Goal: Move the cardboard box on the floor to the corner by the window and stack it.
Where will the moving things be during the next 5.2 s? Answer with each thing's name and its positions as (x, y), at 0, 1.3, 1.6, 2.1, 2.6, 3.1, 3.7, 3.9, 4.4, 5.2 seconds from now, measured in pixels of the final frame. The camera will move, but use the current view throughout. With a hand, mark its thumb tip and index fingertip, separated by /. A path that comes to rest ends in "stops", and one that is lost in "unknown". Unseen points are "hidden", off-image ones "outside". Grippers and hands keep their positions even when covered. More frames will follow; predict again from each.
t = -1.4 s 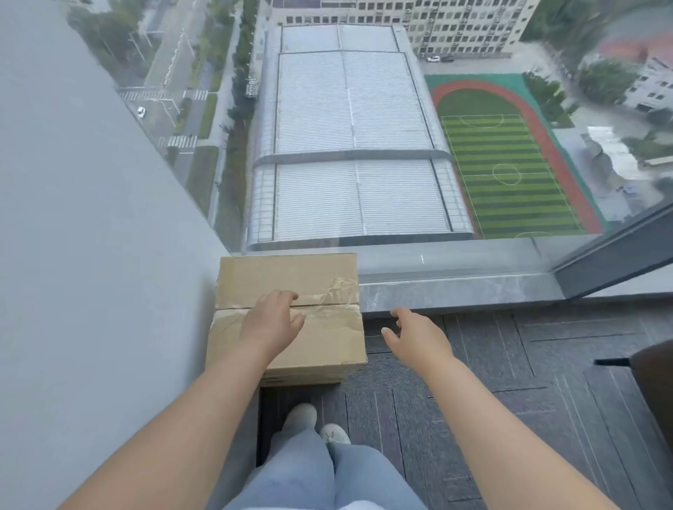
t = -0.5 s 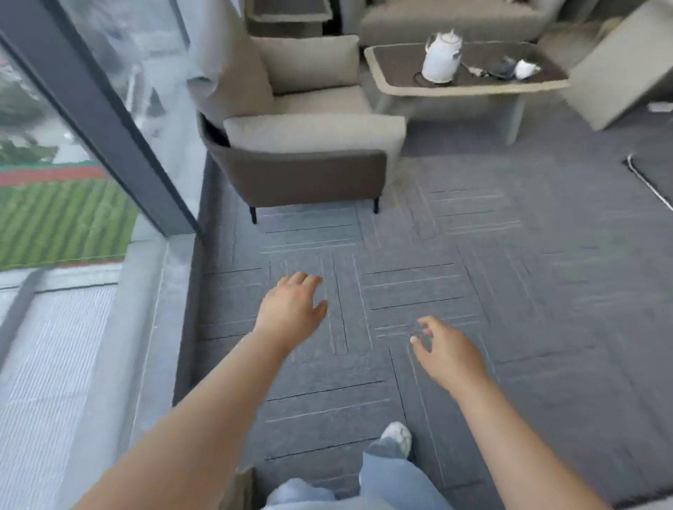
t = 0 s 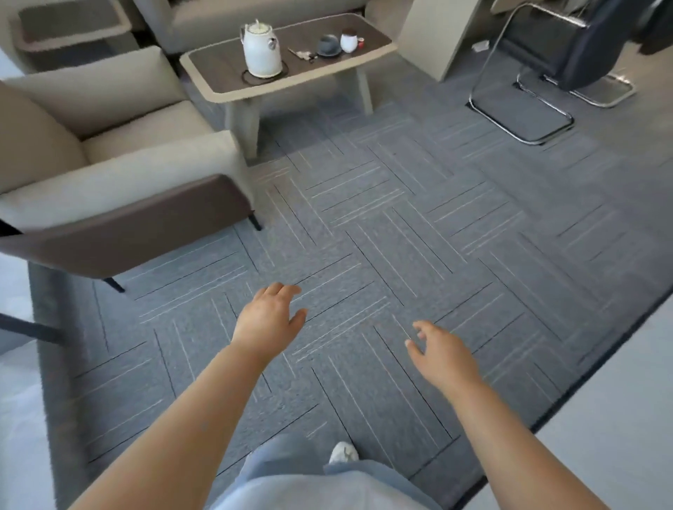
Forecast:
left hand: (306, 305)/(298, 284) (443, 80)/(439, 75) (443, 53)/(439, 51) outside outside outside outside outside outside outside
right hand: (408, 335)/(414, 318) (502, 122)/(506, 122) (504, 58)/(507, 58) (491, 28)/(494, 31) outside/(503, 1) outside outside outside outside outside

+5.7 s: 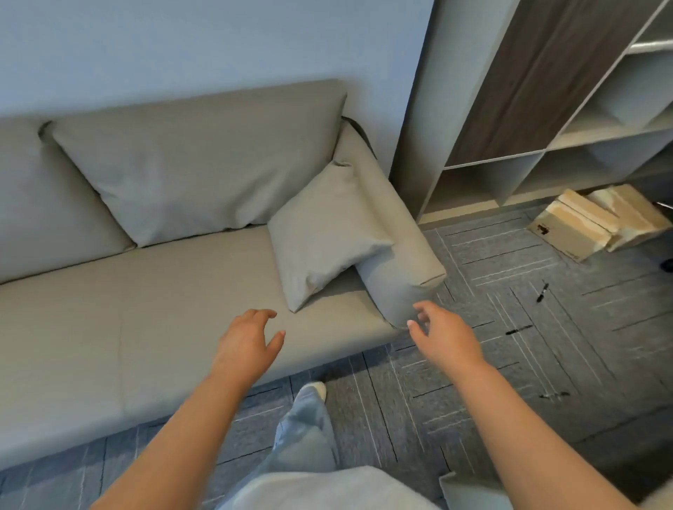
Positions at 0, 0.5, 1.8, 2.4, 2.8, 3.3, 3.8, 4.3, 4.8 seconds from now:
taped brown cardboard box: (574, 224) (574, 224) (574, 224) (574, 224) (574, 224) (574, 224) (578, 224) (579, 225) (637, 198)
left hand: (281, 326)/(273, 309) (439, 213)/(440, 200) (659, 118)/(653, 115) (671, 117)/(660, 117) (661, 120)/(653, 120) (612, 167)/(605, 167) (570, 206)/(558, 197) (575, 204)/(559, 199) (631, 173)/(610, 169)
right hand: (410, 318)/(415, 301) (510, 330)/(521, 328) outside outside outside (658, 193)/(658, 197) (606, 227)/(617, 233) (607, 225)/(614, 235) outside

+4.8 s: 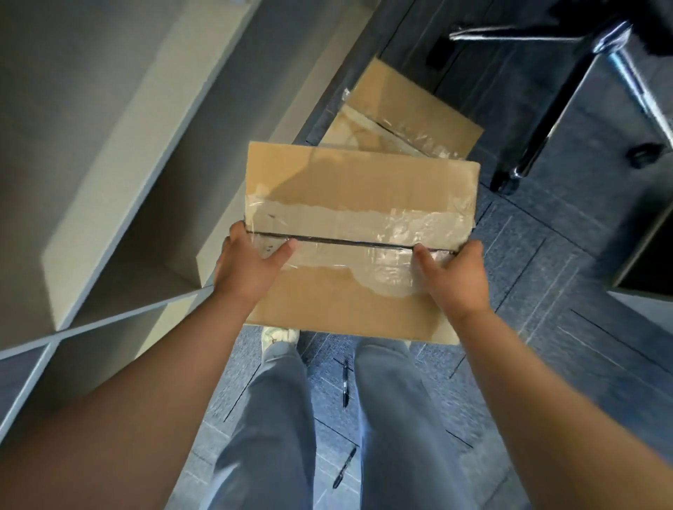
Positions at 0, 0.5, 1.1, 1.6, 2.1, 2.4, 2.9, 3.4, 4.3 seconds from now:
taped brown cardboard box: (360, 243) (559, 265) hidden hidden hidden hidden hidden hidden hidden
left hand: (294, 239)/(254, 230) (454, 237)/(309, 141) unknown
right hand: (417, 244)/(452, 245) outside unknown

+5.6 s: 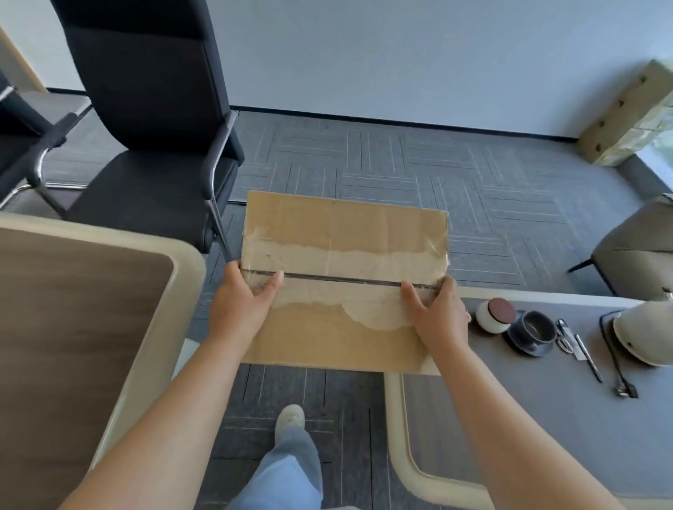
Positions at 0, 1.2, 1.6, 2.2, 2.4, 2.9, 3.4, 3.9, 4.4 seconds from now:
taped brown cardboard box: (344, 281) (377, 96) (391, 66) (463, 50) (486, 45) (521, 35) (557, 28) (602, 26) (635, 20)
left hand: (279, 270)/(243, 263) (344, 81)/(322, 82) (365, 50)/(349, 50) (443, 33)/(430, 34) (465, 29)/(451, 31) (505, 20)/(493, 21) (543, 14)/(532, 15) (587, 13)/(574, 13) (623, 7)/(612, 8)
right hand: (407, 280)/(432, 280) (409, 98)/(426, 107) (417, 71)/(431, 82) (486, 55)/(499, 67) (509, 49)/(522, 60) (541, 39)/(553, 49) (575, 32)/(585, 43) (622, 29)/(631, 40) (653, 22)/(662, 31)

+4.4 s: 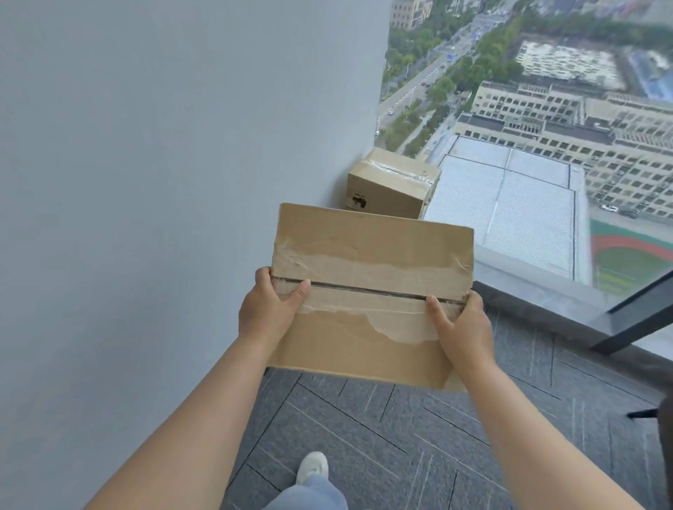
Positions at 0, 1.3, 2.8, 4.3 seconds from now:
taped brown cardboard box: (371, 293) (409, 108) (404, 125) (405, 129)
left hand: (307, 276)/(272, 266) (377, 98)/(366, 101) (372, 124)/(358, 119) (369, 132)/(362, 137)
right hand: (431, 294)/(458, 291) (440, 119)/(454, 128) (431, 140)/(450, 146) (433, 151)/(448, 157)

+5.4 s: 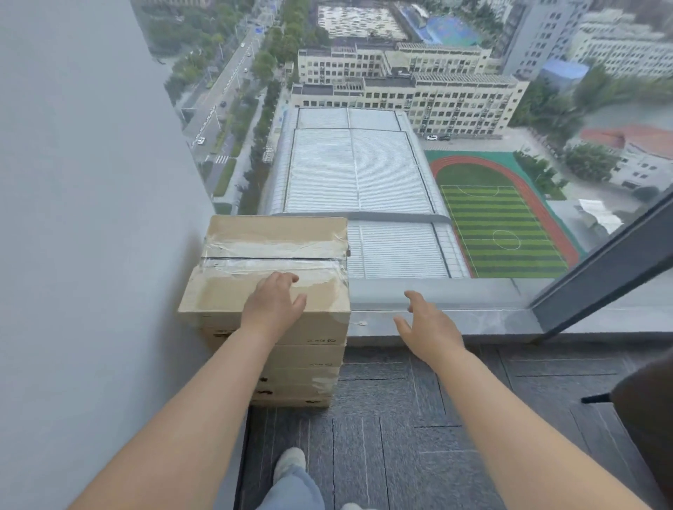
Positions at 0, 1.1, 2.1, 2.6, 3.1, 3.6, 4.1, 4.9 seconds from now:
left hand: (302, 290)/(294, 274) outside unknown
right hand: (399, 312)/(408, 288) outside unknown

